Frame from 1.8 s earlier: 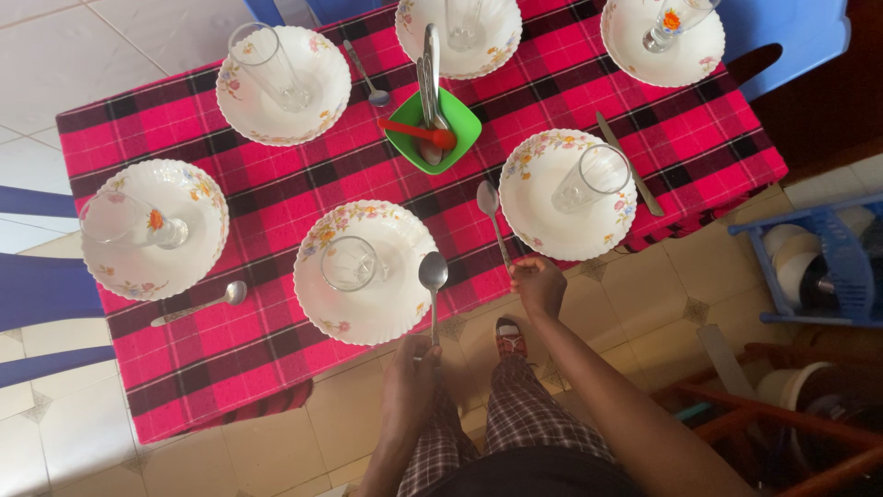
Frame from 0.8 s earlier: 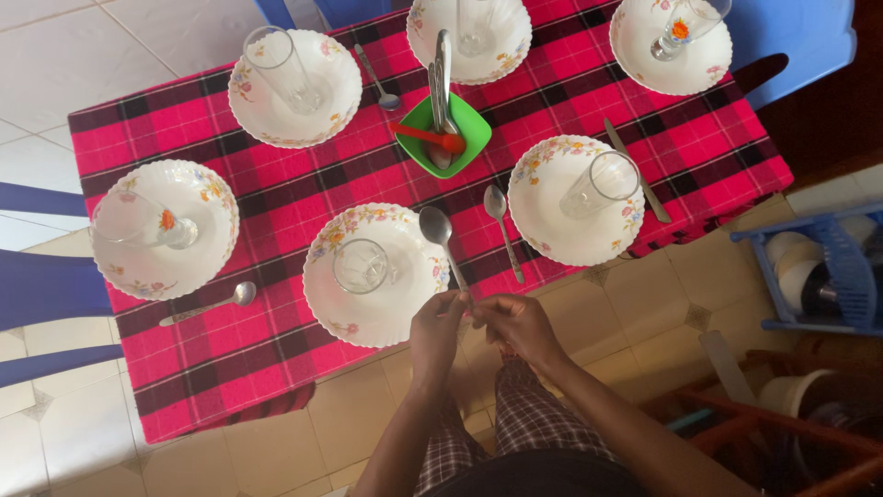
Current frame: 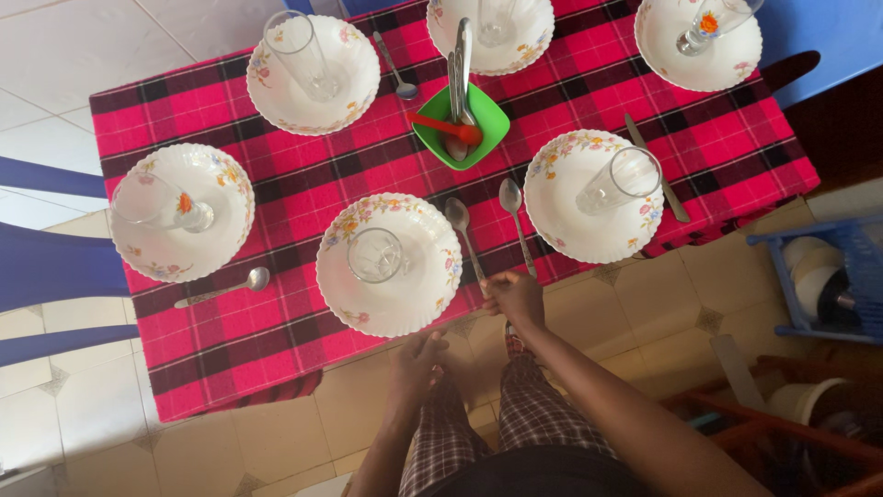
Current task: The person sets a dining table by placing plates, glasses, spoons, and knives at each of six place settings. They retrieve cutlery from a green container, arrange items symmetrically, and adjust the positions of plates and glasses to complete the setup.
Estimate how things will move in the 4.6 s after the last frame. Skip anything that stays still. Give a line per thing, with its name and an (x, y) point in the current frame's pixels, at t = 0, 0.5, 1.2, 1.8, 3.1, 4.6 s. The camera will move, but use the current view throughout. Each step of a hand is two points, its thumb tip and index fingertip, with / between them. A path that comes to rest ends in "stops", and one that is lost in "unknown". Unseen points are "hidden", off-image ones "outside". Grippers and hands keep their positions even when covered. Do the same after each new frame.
left hand: (435, 337)/(442, 333) (317, 319)/(327, 307) (306, 315)/(327, 298) (334, 333)/(347, 321) (360, 349)/(372, 343) (504, 240)/(515, 235)
right hand: (483, 280)/(486, 286) (465, 262)/(462, 257) (450, 275)/(451, 263) (479, 281)/(479, 255) (520, 274)/(517, 249) (565, 231)/(555, 213)

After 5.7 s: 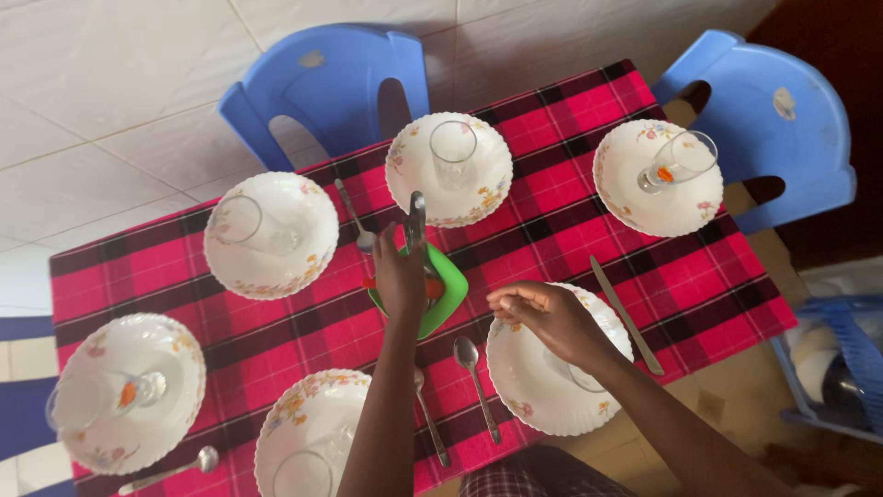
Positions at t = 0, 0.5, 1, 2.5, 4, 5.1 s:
metal tablespoon: hidden hidden (454, 259) (601, 187) (513, 163) (515, 155)
left hand: (419, 243)/(393, 227) (412, 241)/(405, 235) (449, 237)/(446, 225) (600, 169)/(572, 166) (527, 206)/(519, 209) (427, 259)/(417, 259)
right hand: (508, 300)/(494, 298) (483, 306)/(472, 304) (497, 286)/(487, 279) (619, 191)/(609, 194) (525, 164)/(523, 163) (594, 213)/(582, 214)

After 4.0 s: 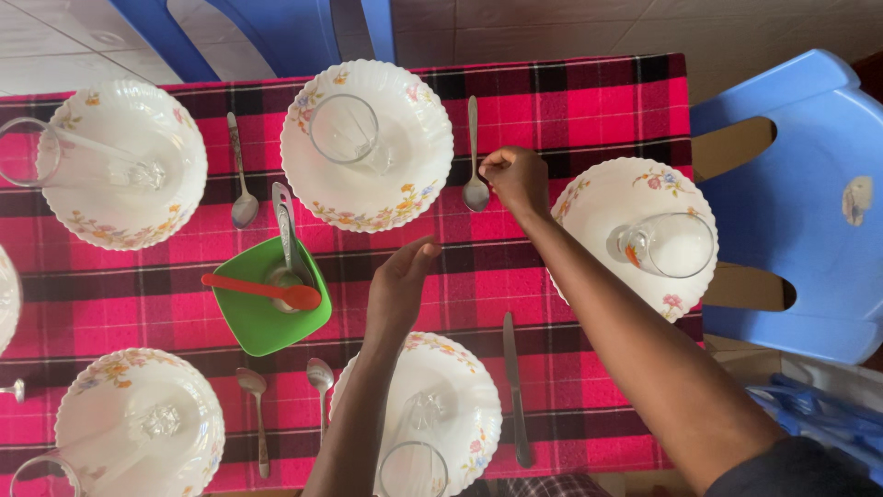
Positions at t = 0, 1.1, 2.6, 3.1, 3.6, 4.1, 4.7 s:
left hand: (430, 246)/(430, 238) (298, 261)/(286, 254) (630, 456)/(617, 414) (611, 420)/(578, 380) (595, 366)/(571, 335) (626, 375)/(584, 338) (616, 380)/(580, 345)
right hand: (483, 166)/(483, 164) (492, 302)/(483, 291) (691, 364)/(679, 360) (687, 344)/(675, 349) (707, 381)/(701, 366) (707, 370)/(696, 360) (704, 373)/(703, 361)

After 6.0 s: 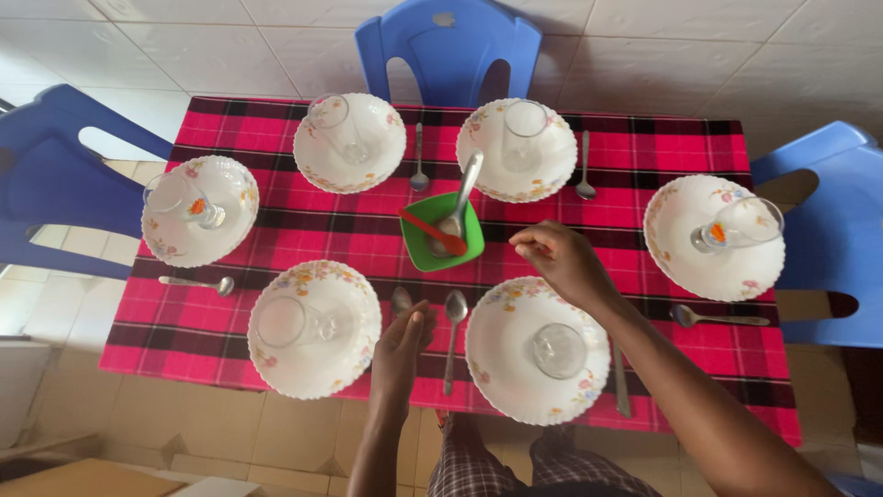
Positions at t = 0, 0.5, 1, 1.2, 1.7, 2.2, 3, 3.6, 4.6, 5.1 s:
green square plastic bowl: (441, 232) (441, 232) (441, 232) (441, 232) (441, 232) (441, 232) (441, 232) (446, 223) (597, 314) (534, 399)
red plastic spoon: (435, 232) (435, 232) (435, 232) (435, 232) (442, 235) (479, 245) (469, 279) (536, 263) (615, 302) (551, 375)
large metal serving spoon: (459, 203) (453, 197) (438, 199) (436, 185) (436, 185) (436, 185) (436, 185) (446, 182) (666, 287) (615, 377)
left hand: (415, 314)/(424, 302) (388, 307)/(400, 300) (388, 307)/(392, 297) (395, 259)/(394, 237) (422, 229)/(425, 218) (448, 268)/(451, 258) (411, 292)/(409, 295) (411, 250)/(412, 219) (555, 346)/(529, 302) (480, 408)/(485, 370)
right hand: (520, 248)/(517, 243) (473, 169)/(496, 138) (472, 187)/(481, 177) (479, 189)/(485, 183) (484, 196)/(481, 199) (477, 234)/(478, 218) (463, 280)/(452, 280) (547, 259)/(550, 250) (648, 306)/(630, 287) (581, 393)/(568, 346)

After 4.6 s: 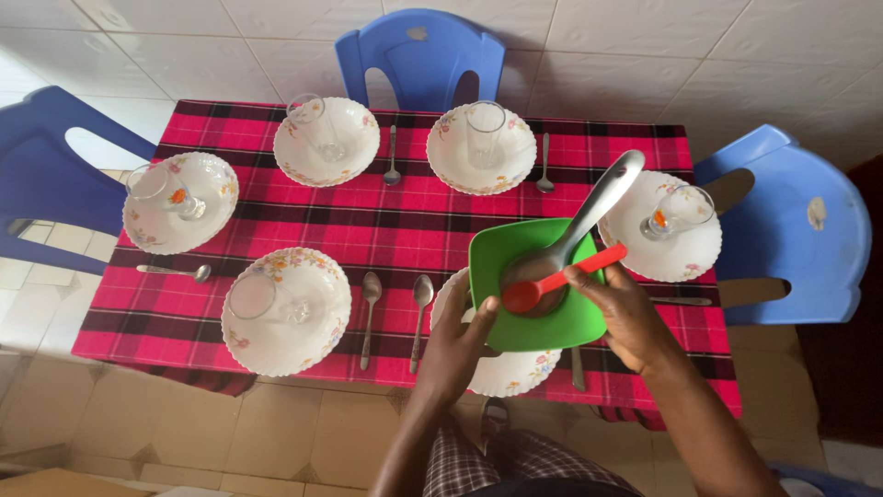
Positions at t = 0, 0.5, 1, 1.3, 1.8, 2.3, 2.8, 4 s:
green square plastic bowl: (538, 284) (482, 366) (324, 397) (333, 379) (363, 356) (363, 363) (374, 357) (269, 468)
red plastic spoon: (560, 279) (505, 349) (344, 367) (351, 352) (379, 334) (380, 341) (390, 335) (284, 442)
large metal serving spoon: (573, 235) (527, 313) (346, 333) (345, 313) (376, 290) (377, 297) (390, 297) (182, 462)
left hand: (490, 303)/(474, 270) (423, 364)/(436, 339) (270, 421)/(298, 349) (283, 406)/(295, 369) (317, 383)/(326, 358) (319, 390)/(328, 367) (324, 383)/(331, 358) outside/(221, 459)
right hand: (576, 270)/(567, 259) (515, 348)/(511, 314) (551, 315)/(525, 313) (638, 269)/(613, 272) (563, 314)/(564, 310) (557, 324)/(558, 320) (571, 292)/(581, 286) (290, 439)/(300, 392)

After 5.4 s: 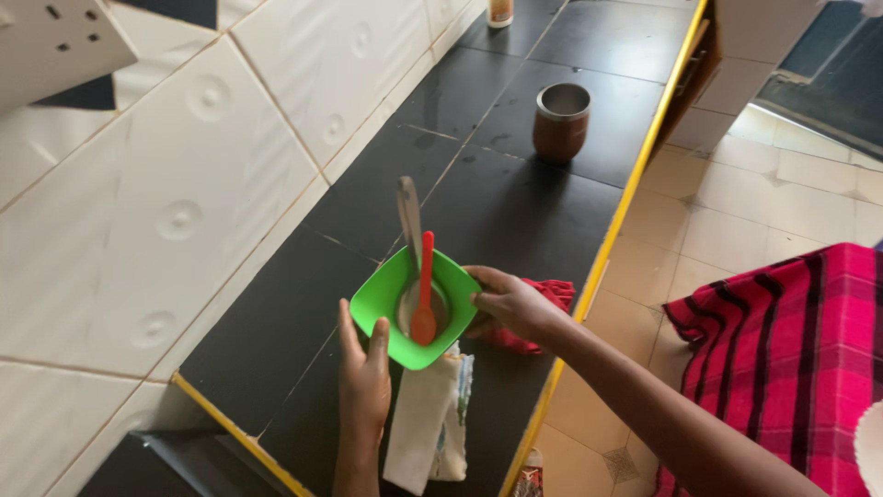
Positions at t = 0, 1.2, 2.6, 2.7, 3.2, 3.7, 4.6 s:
white floral deep plate: outside outside outside outside (836, 423) (831, 425) (854, 430)
left hand: (381, 316)/(343, 302) (631, 421)/(645, 414) (856, 337)/(855, 337) (854, 333)/(855, 340) (853, 339)/(857, 349) (861, 340)/(863, 347) (850, 339)/(845, 350)
right hand: (471, 296)/(456, 274) (697, 382)/(681, 359) outside outside outside outside outside

